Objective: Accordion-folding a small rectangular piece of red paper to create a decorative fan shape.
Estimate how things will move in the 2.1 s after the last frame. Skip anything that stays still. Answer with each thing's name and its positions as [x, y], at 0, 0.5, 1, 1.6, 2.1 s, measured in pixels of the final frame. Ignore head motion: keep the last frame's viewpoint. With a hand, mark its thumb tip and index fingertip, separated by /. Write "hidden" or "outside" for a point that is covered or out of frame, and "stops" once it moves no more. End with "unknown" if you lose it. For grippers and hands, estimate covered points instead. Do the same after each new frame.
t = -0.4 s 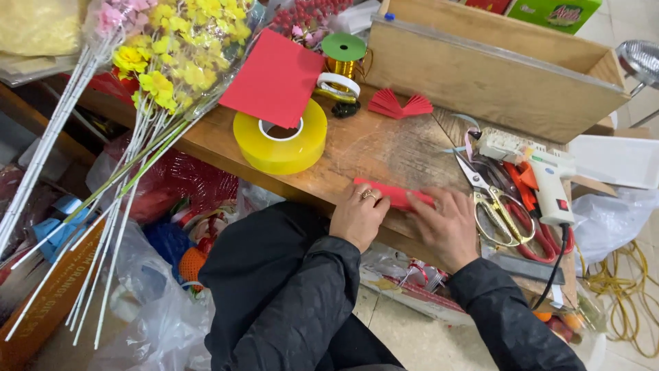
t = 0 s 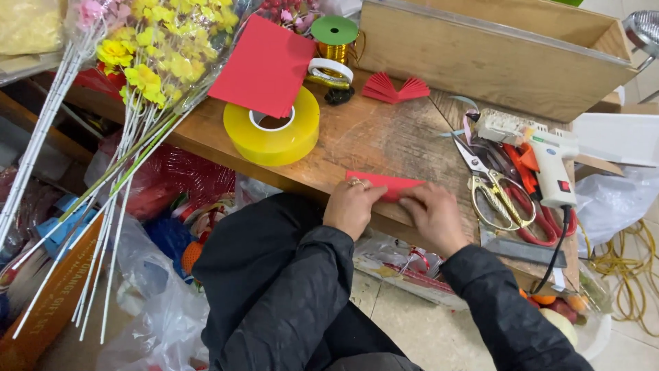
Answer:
left hand: [379, 195]/[379, 196] [381, 193]/[383, 188] [381, 190]/[382, 187] [379, 193]/[381, 185] [402, 221]/[383, 189]
right hand: [402, 200]/[399, 195] [399, 190]/[400, 180] [401, 191]/[401, 183] [391, 213]/[387, 192] [399, 217]/[389, 195]

